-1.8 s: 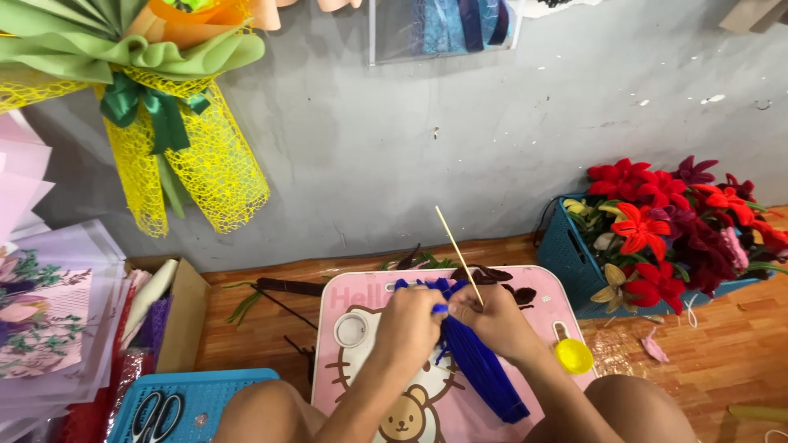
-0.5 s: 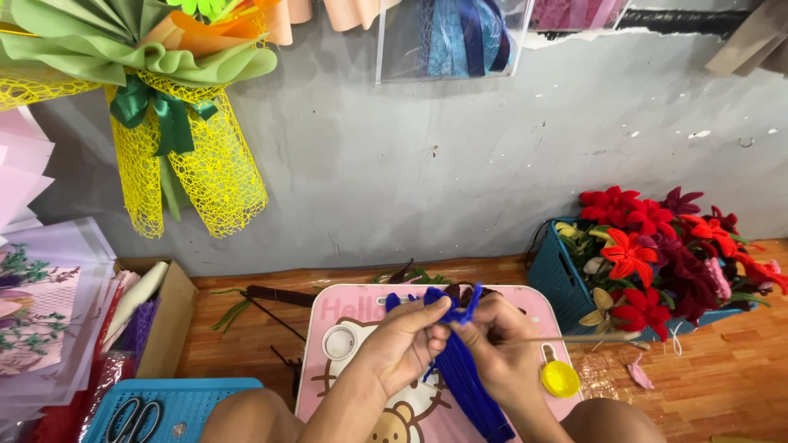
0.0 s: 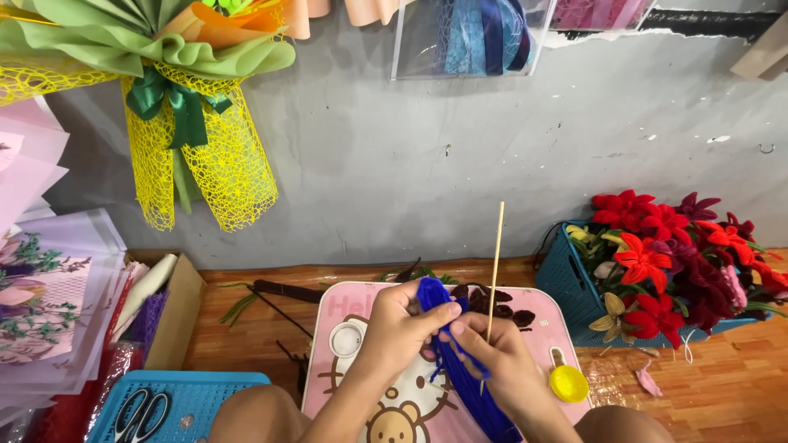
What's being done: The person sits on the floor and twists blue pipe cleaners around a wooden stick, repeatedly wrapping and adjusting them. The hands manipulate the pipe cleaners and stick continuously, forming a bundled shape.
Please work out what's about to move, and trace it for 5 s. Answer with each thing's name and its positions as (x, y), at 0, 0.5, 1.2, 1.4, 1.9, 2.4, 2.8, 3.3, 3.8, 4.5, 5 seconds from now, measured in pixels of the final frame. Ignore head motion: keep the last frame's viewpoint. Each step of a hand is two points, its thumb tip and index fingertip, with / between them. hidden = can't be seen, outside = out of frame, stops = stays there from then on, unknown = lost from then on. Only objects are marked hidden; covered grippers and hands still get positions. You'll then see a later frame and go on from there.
wooden stick: (496, 273) (479, 279) (474, 280) (468, 279) (503, 277) (485, 280) (493, 280) (479, 274) (468, 284) (477, 313) (455, 317)
blue pipe cleaner petal: (433, 299) (443, 296) (447, 307) (445, 306) (455, 292) (445, 301) (448, 310) (448, 301) (438, 303) (467, 338) (474, 344)
large bundle of blue pipe cleaners: (478, 394) (478, 394) (478, 394) (478, 394) (478, 394) (478, 394) (478, 394) (478, 394) (478, 394) (478, 394) (456, 379)
left hand: (459, 306)/(449, 307) (464, 303)/(452, 311) (454, 283)/(448, 313) (442, 275)/(441, 311) (433, 274)/(453, 300) (441, 286)/(448, 288) (452, 298)/(456, 306) (448, 289)/(451, 293) (429, 282)/(436, 286) (406, 295)/(402, 297) (444, 383)/(436, 374)
right hand: (453, 326)/(443, 341) (453, 326)/(442, 345) (457, 328)/(446, 357) (452, 334)/(437, 355) (466, 322)/(466, 318) (449, 333)/(454, 334) (459, 326)/(458, 302) (453, 328)/(452, 305) (449, 328)/(445, 322) (475, 342)/(482, 350) (468, 349)/(472, 354)

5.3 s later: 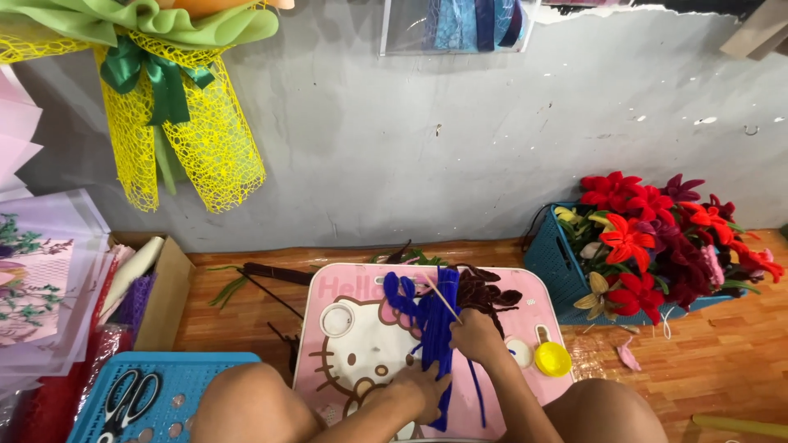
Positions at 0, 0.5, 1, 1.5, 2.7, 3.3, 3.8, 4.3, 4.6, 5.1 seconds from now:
wooden stick: (443, 300) (473, 252) (419, 278) (529, 256) (391, 297) (429, 282) (406, 311) (487, 256) (511, 244) (503, 259)
blue pipe cleaner petal: (472, 327) (486, 338) stops
large bundle of blue pipe cleaners: (438, 345) (445, 361) stops
small bunch of blue pipe cleaners: (474, 375) (486, 311) (417, 291) (477, 286) (395, 308) (351, 285) (342, 295) (470, 296) (477, 304) (473, 303)
left hand: (440, 412)/(450, 376) (465, 314)/(472, 331) (390, 247)/(404, 249) (477, 292)/(484, 304) (373, 243)/(375, 244) (250, 222)/(256, 224) (252, 234)/(257, 229) (467, 299)/(466, 312) (467, 300)/(468, 304) (470, 298)/(469, 312)
right hand: (459, 327)/(454, 339) (487, 311)/(491, 324) (430, 317)/(427, 334) (490, 290)/(487, 280) (395, 334)/(397, 347) (419, 321)/(424, 344) (410, 334)/(428, 363) (472, 303)/(480, 335) (495, 290)/(472, 324) (484, 308)/(480, 312)

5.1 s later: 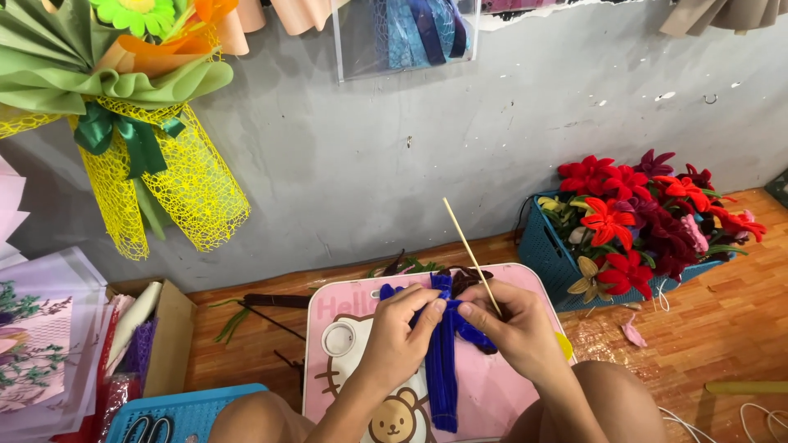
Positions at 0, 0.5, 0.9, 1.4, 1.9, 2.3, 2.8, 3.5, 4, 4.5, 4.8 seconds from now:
wooden stick: (473, 257) (469, 272) (457, 283) (469, 252) (436, 284) (427, 295) (414, 278) (439, 297) (501, 254) (458, 258) (464, 254)
small bunch of blue pipe cleaners: (449, 303) (448, 303) (449, 319) (444, 301) (445, 306) (444, 310) (380, 318) (394, 323) (438, 292) (385, 308) (432, 296)
left hand: (443, 299)/(447, 312) (446, 307)/(442, 334) (451, 321)/(457, 344) (438, 306)/(433, 317) (441, 312)/(434, 321) (436, 318)/(430, 325) (348, 260)/(359, 268) (353, 273)/(362, 278) (428, 297)/(425, 257) (435, 315)/(438, 321) (444, 300)/(436, 317)
right hand: (460, 306)/(459, 310) (453, 309)/(458, 308) (449, 315)/(453, 328) (459, 303)/(456, 306) (450, 312)/(451, 300) (450, 316)/(449, 306) (399, 330)/(396, 336) (408, 327)/(412, 326) (458, 297)/(457, 296) (452, 310)/(450, 317) (458, 301)/(449, 303)

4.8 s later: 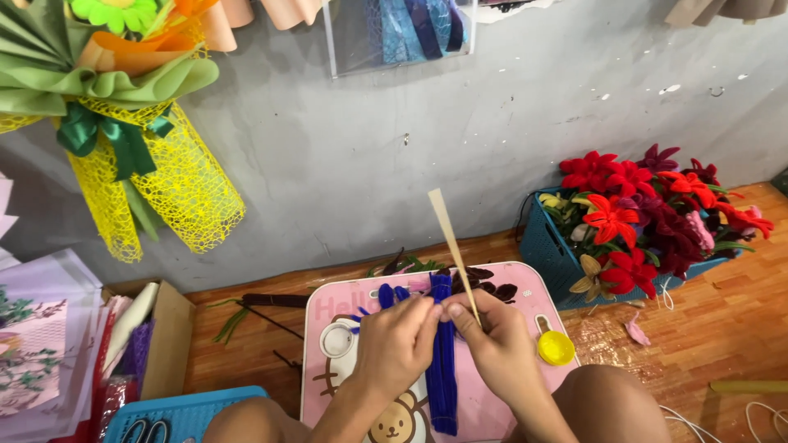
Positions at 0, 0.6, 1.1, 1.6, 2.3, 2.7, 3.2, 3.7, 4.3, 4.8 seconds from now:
wooden stick: (458, 258) (400, 287) (403, 294) (439, 271) (454, 260) (437, 277) (443, 266) (442, 265) (438, 276) (462, 279)
small bunch of blue pipe cleaners: (425, 303) (382, 321) (384, 320) (414, 301) (424, 301) (432, 311) (436, 308) (435, 309) (432, 320) (399, 300)
left hand: (436, 307)/(429, 324) (325, 267)/(328, 284) (329, 276)/(332, 286) (413, 291)/(426, 299) (429, 296)/(440, 305) (430, 302)/(437, 320) (437, 307)/(441, 319) (436, 306)/(438, 330) (434, 319)/(433, 339) (384, 288)/(401, 300)
right hand: (452, 307)/(443, 308) (392, 341)/(383, 333) (394, 336)/(399, 320) (434, 312)/(435, 314) (439, 315)/(438, 292) (437, 318)/(442, 314) (444, 311)/(444, 310) (441, 311)/(448, 312) (426, 321)/(432, 314) (417, 321)/(418, 324)

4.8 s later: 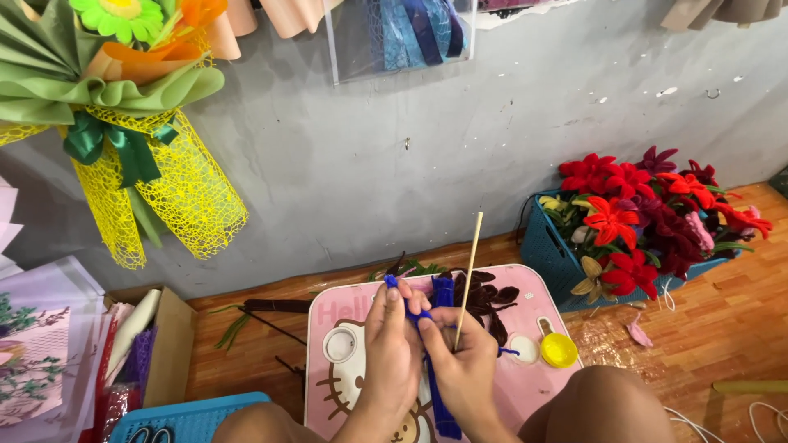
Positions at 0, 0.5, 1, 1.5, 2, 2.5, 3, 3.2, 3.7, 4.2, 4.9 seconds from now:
wooden stick: (468, 281) (455, 262) (454, 266) (430, 286) (459, 256) (428, 290) (448, 271) (451, 270) (465, 254) (463, 253) (423, 281)
small bunch of blue pipe cleaners: (406, 302) (436, 300) (448, 322) (445, 334) (401, 306) (407, 316) (439, 330) (436, 330) (441, 335) (427, 325) (414, 306)
single blue pipe cleaner: hidden hidden hidden hidden hidden (461, 395) (459, 338) (457, 283) (466, 268) (475, 316) (441, 303)
left hand: (392, 290)/(409, 301) (434, 318)/(446, 269) (427, 332)/(439, 334) (448, 339)/(448, 354) (403, 279)/(414, 298) (408, 299)/(418, 313) (451, 339)/(460, 350) (443, 321)/(455, 328) (448, 318)/(459, 330) (429, 305)/(442, 306) (414, 283)/(418, 288)
right hand: (424, 322)/(425, 325) (446, 316)/(446, 326) (455, 320)/(461, 338) (451, 329)/(471, 351) (455, 297)/(458, 321) (435, 328)/(437, 339) (452, 304)/(470, 328) (456, 311)/(466, 323) (454, 302)/(457, 312) (473, 303)/(462, 289) (423, 335)/(429, 319)

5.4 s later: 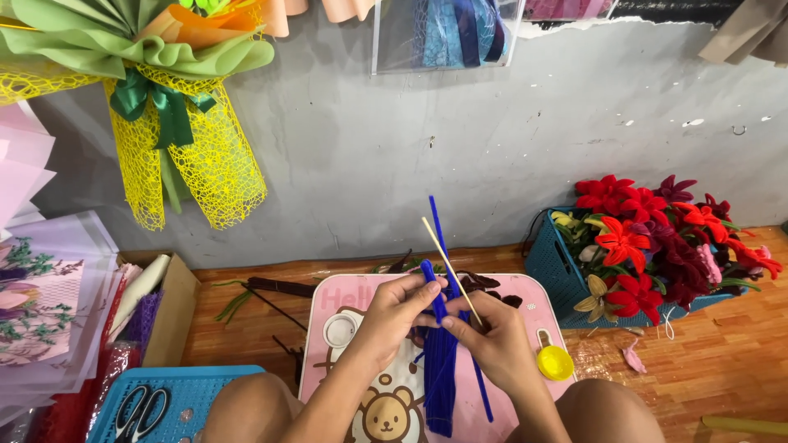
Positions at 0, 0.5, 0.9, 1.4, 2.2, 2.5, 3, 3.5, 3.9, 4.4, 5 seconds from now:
wooden stick: (452, 272) (442, 273) (499, 251) (467, 258) (486, 261) (455, 268) (581, 250) (599, 242) (590, 248) (490, 290) (382, 336)
small bunch of blue pipe cleaners: (435, 293) (432, 295) (444, 290) (440, 286) (448, 306) (436, 299) (463, 319) (480, 321) (485, 323) (511, 307) (423, 325)
single blue pipe cleaner: (459, 308) (461, 302) (504, 303) (440, 276) (446, 301) (434, 288) (460, 317) (506, 317) (502, 321) (511, 308) hidden
left hand: (438, 285)/(448, 281) (436, 284)/(442, 286) (441, 305)/(445, 313) (438, 298)/(426, 285) (455, 311)/(460, 310) (423, 283)/(432, 283) (438, 318)/(443, 339) (462, 353)/(446, 367) (457, 352)/(440, 369) (464, 315)/(440, 318) (424, 326)/(410, 353)
right hand: (443, 320)/(444, 311) (441, 319)/(447, 311) (489, 296)/(487, 296) (446, 300)/(440, 296) (465, 305)/(456, 310) (453, 323)/(454, 308) (521, 295)/(519, 288) (539, 288)/(542, 269) (534, 291)/(537, 286) (590, 306)/(597, 306) (433, 341)/(424, 337)

